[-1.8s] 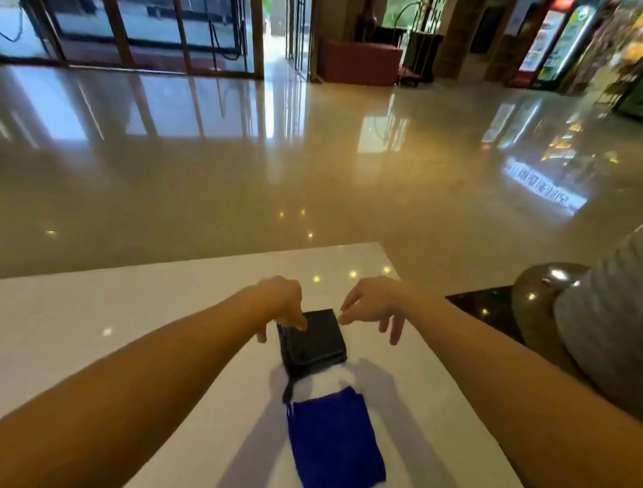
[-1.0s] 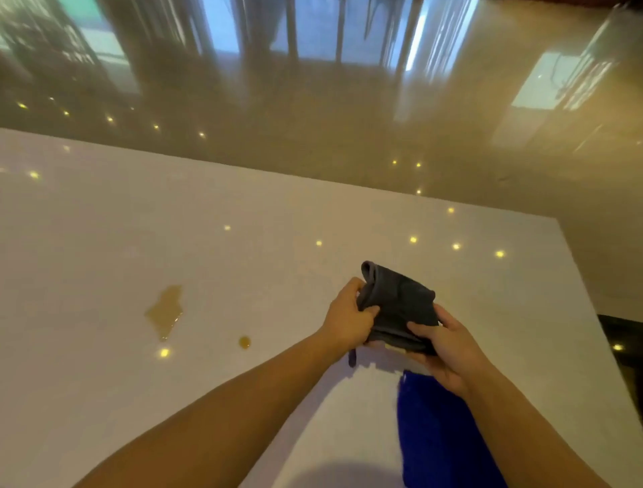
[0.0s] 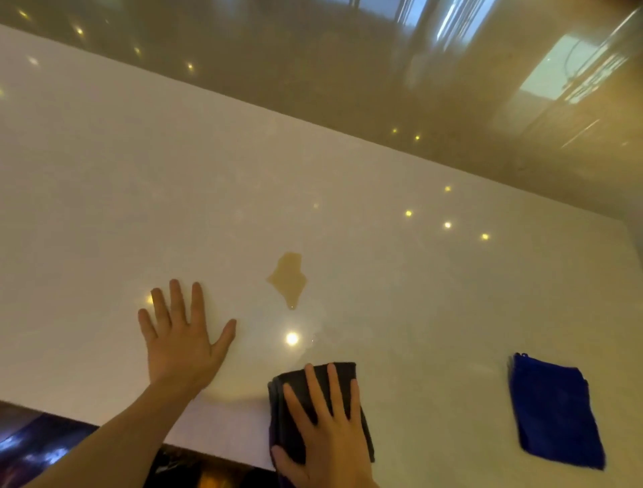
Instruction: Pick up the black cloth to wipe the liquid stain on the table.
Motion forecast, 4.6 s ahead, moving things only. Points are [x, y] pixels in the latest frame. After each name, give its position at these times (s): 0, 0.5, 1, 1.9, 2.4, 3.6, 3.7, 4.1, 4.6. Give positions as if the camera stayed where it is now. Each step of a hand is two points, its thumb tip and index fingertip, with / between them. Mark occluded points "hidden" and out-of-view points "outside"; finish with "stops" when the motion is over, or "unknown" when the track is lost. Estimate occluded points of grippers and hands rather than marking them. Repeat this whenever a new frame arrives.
black cloth: [320, 415] [342, 314] [301, 253] [306, 348] [342, 285] [309, 331] [312, 345] [310, 343] [499, 303]
left hand: [229, 319]/[192, 285] [229, 324]/[195, 288] [229, 321]/[194, 286] [230, 320]/[191, 288] [248, 255]/[214, 238] [243, 263]/[218, 245] [251, 272]/[227, 262] [308, 336]/[299, 337] [519, 294]/[508, 278]
right hand: [272, 455]/[281, 386] [345, 308]/[354, 292] [269, 249]/[277, 222] [269, 344]/[277, 308] [331, 254]/[334, 243] [277, 344]/[273, 305] [279, 364]/[279, 315] [334, 342]/[335, 333] [557, 317]/[551, 304]

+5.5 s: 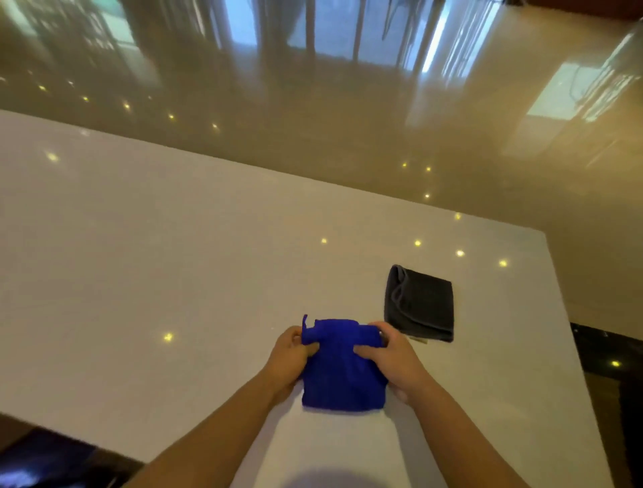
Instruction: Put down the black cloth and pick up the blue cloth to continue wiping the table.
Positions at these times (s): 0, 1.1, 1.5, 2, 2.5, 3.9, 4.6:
blue cloth: [343, 364] [238, 329] [203, 267] [213, 369] [150, 257] [276, 360] [241, 322]
left hand: [317, 350]/[322, 339] [174, 322]/[140, 309] [171, 320]/[141, 310] [157, 318]/[138, 309] [152, 316]/[120, 309] [184, 320]/[153, 302] [181, 321]/[150, 304]
right hand: [353, 348]/[359, 331] [208, 343]/[215, 313] [172, 271]/[180, 250] [180, 401]/[173, 369] [111, 274]/[122, 247] [238, 377]/[257, 339] [209, 328]/[228, 298]

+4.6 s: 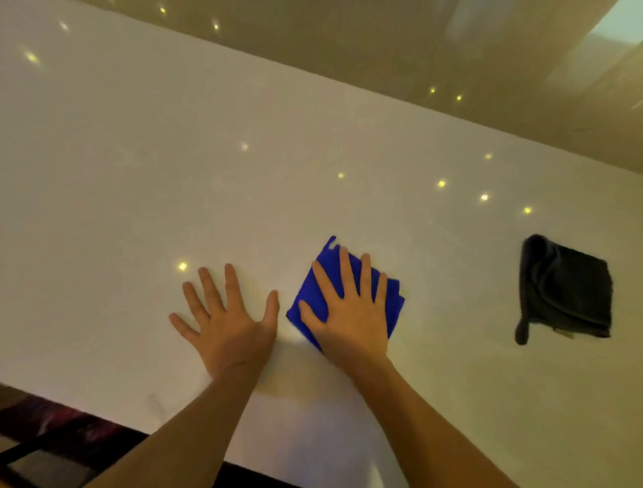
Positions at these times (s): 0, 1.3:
blue cloth: [346, 300] [572, 406]
left hand: [270, 294]/[225, 269] [559, 410]/[553, 391]
right hand: [305, 304]/[321, 266] [633, 410]/[635, 390]

